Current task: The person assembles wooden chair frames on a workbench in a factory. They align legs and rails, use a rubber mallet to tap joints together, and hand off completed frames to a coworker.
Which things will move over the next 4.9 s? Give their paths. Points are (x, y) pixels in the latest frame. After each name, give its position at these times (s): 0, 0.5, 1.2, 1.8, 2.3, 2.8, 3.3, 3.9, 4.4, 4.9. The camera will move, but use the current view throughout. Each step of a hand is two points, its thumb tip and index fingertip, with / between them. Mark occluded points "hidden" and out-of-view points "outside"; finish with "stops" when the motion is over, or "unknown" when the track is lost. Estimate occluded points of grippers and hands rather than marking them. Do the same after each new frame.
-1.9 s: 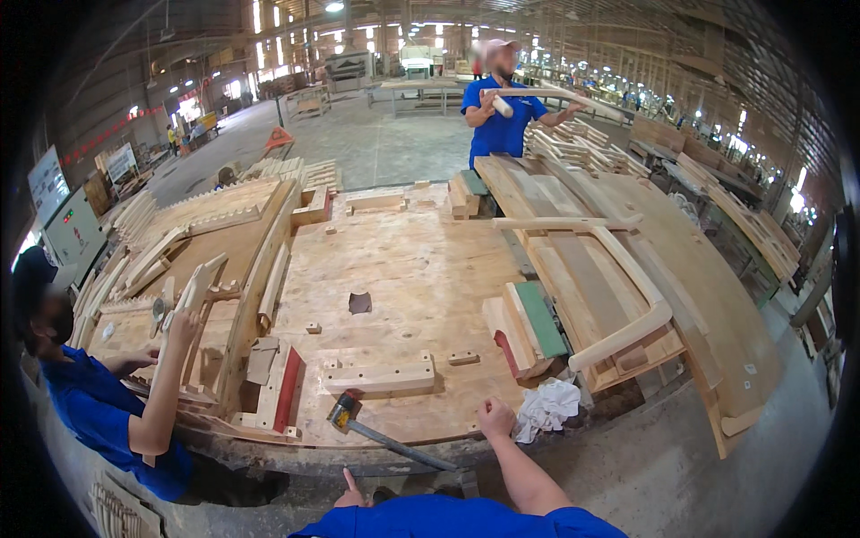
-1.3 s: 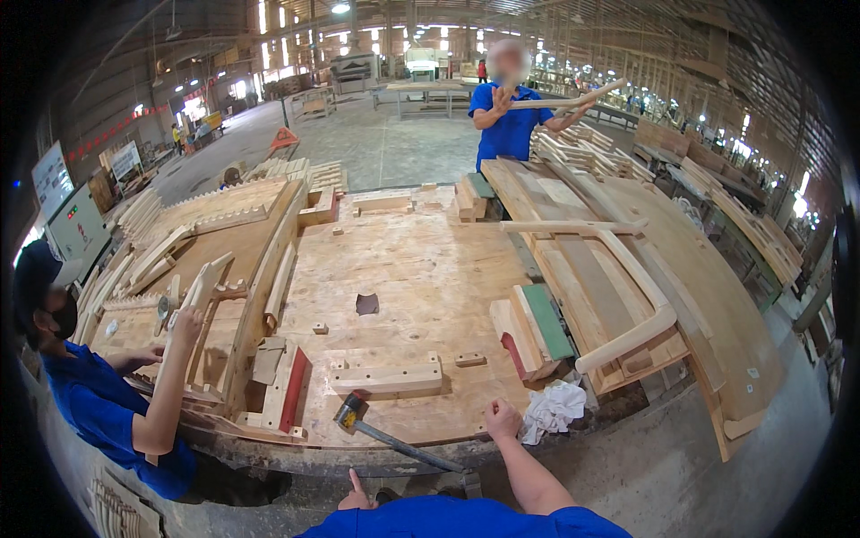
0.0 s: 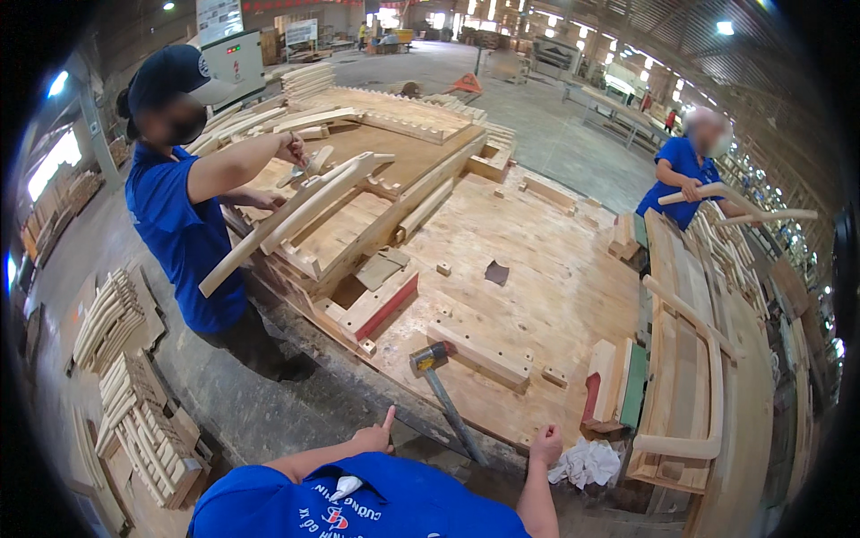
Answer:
long curved wooden chair leg: (292, 211) (292, 211) (292, 211) (292, 211) (292, 211) (287, 208) (297, 214) (303, 175) (413, 250) (424, 286)
left hand: (393, 450)/(389, 408) (396, 449)/(392, 405) (396, 449)/(391, 406) (396, 449)/(391, 406) (382, 390)/(378, 384) (245, 268)/(236, 255) (251, 270)/(248, 274) (249, 265)/(242, 261) (338, 352)/(327, 330) (364, 368)/(351, 348)

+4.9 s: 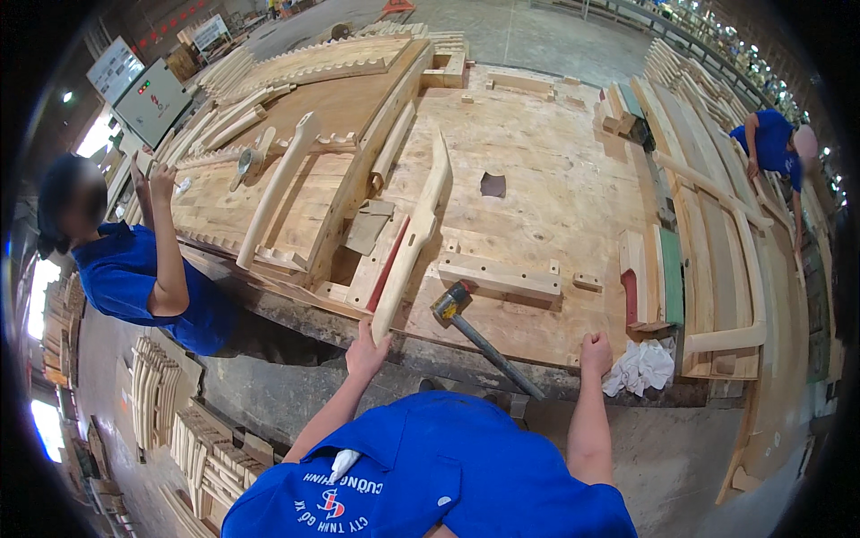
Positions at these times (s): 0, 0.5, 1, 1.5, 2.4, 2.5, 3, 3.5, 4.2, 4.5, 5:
long curved wooden chair leg: (419, 229) (422, 232) (415, 241) (411, 247) (411, 247) (411, 247) (411, 247) (411, 247) (421, 244) stops
shorter wooden chair leg: (275, 187) (275, 187) (275, 187) (275, 187) (268, 162) (265, 168) (359, 195) (490, 296) (485, 305) (470, 305) (463, 305)
left hand: (390, 338)/(369, 321) (391, 329)/(371, 299) (383, 333)/(344, 303) (295, 251)/(285, 241) (265, 194)/(252, 175) (265, 199)/(251, 178) (363, 265)/(345, 237) (500, 319)/(492, 305) (390, 359)/(381, 340) (398, 361)/(394, 337) (397, 362)/(398, 339)
right hand: (590, 334)/(594, 340) (587, 336)/(589, 342) (585, 337)/(588, 342) (591, 338)/(594, 344) (592, 336)/(594, 342) (591, 335)/(593, 341) (587, 336)/(589, 339) (492, 345)/(484, 333) (477, 337)/(492, 308) (462, 331)/(488, 300) (455, 329)/(479, 300)

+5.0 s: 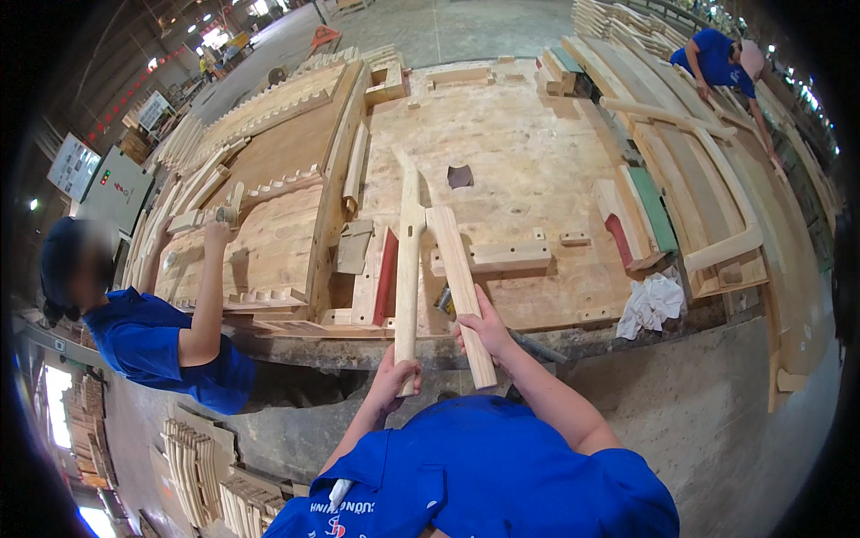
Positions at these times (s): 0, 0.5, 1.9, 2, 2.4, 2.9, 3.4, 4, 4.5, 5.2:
long curved wooden chair leg: (408, 250) (412, 249) (387, 262) (387, 260) (398, 253) (399, 254) (403, 248) stops
shorter wooden chair leg: (462, 293) (461, 289) (475, 295) (482, 291) (489, 295) (490, 296) (520, 295) (633, 257) (653, 233) (658, 234)
flat wooden rail with tenons: (192, 219) (192, 219) (192, 219) (192, 219) (192, 219) (192, 219) (192, 219) (290, 208) (325, 160) (579, 258)
left hand: (415, 364)/(411, 344) (422, 364)/(417, 344) (385, 365)/(396, 355) (381, 366)/(394, 356) (397, 361)/(393, 350) (391, 354)/(396, 362) (368, 341)/(354, 331) (292, 232)/(272, 215) (296, 216)/(283, 203) (478, 263)/(503, 248)
right hand: (461, 317)/(476, 285) (456, 313)/(474, 281) (487, 328)/(486, 298) (501, 321)/(486, 309) (519, 327)/(506, 346) (521, 331)/(501, 343) (534, 348)/(527, 318) (622, 302)/(635, 285) (649, 264)/(662, 251) (570, 297)/(573, 264)

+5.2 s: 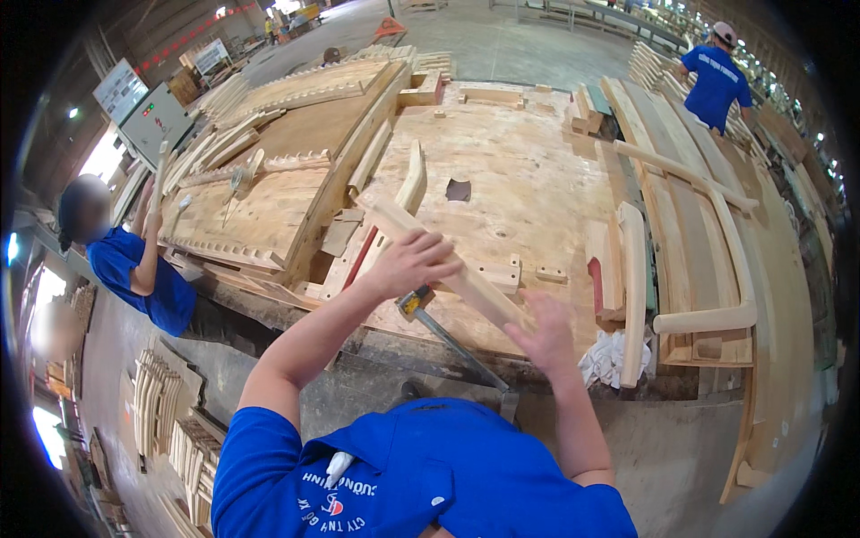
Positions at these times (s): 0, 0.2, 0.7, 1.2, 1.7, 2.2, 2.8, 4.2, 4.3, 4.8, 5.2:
long curved wooden chair leg: (392, 226) (392, 226) (392, 226) (392, 226) (392, 226) (382, 245) (383, 248) (380, 256) (379, 256) stops
flat wooden rail with tenons: (445, 265) (452, 268) (466, 280) (439, 233) (418, 178) (463, 243) (460, 237) (466, 248) (468, 246) (473, 250) (478, 248)
left hand: (434, 270)/(460, 261) (456, 287)/(481, 281) (479, 289)/(479, 278) (470, 257)/(475, 240) (456, 209)/(449, 204) (360, 320)/(355, 308) (348, 350)/(335, 322) (344, 358)/(333, 329) (343, 359)/(333, 330) (442, 311)/(447, 275) (473, 292)/(486, 240)
right hand: (515, 325)/(527, 293) (490, 338)/(503, 297) (505, 337)/(490, 319) (460, 285)/(445, 248) (467, 257)/(486, 215) (489, 269)/(497, 244) (475, 259)/(482, 239) (470, 241)/(483, 245) (477, 241)/(488, 243) (623, 322)/(645, 308) (617, 337)/(634, 329)

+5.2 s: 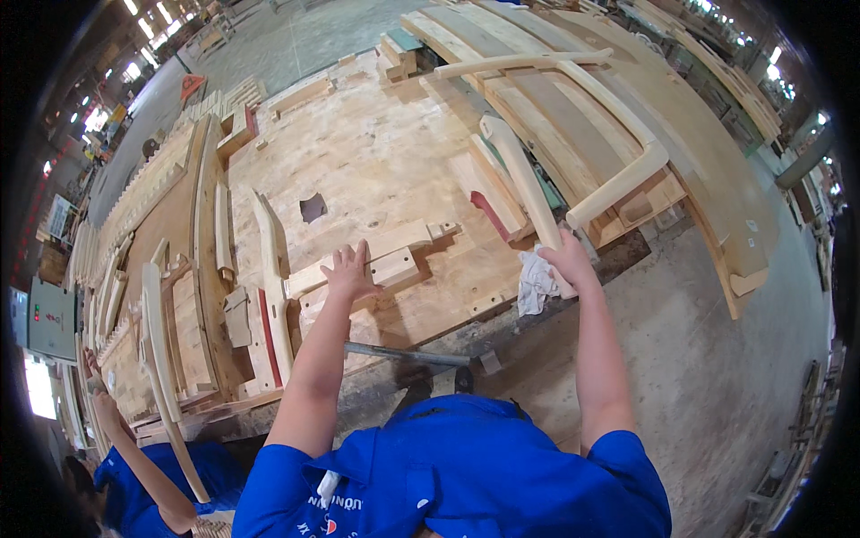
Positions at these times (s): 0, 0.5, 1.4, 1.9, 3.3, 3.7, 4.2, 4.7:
shorter wooden chair leg: (535, 202) (463, 259) (467, 272) (466, 273) (493, 285) (499, 281) stops
left hand: (382, 295)/(363, 240) (380, 295)/(363, 241) (386, 290)/(369, 241) (387, 289)/(370, 238) (381, 292)/(366, 240) (382, 294)/(366, 241) (398, 284)/(366, 241) (395, 285)/(363, 242)
right hand: (540, 253)/(551, 234) (472, 323)/(483, 294) (481, 329)/(481, 292) (485, 331)/(481, 296) (507, 340)/(517, 300) (519, 335)/(524, 294) stops

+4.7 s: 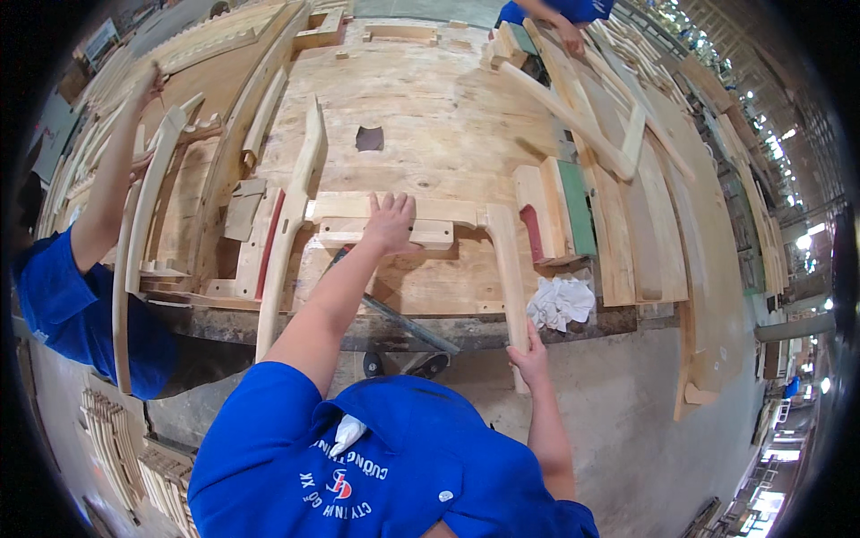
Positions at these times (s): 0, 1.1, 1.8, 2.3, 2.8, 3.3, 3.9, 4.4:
shorter wooden chair leg: (512, 292) (500, 291) (495, 296) (491, 295) (493, 296) (493, 294) (498, 292) (502, 295)
right hand: (509, 349)/(527, 319) (494, 349)/(504, 333) (488, 351)/(497, 335) (480, 365)/(489, 355) (481, 366)/(488, 358) (481, 365)/(489, 360) (486, 363)/(494, 361) (491, 363)/(499, 361)

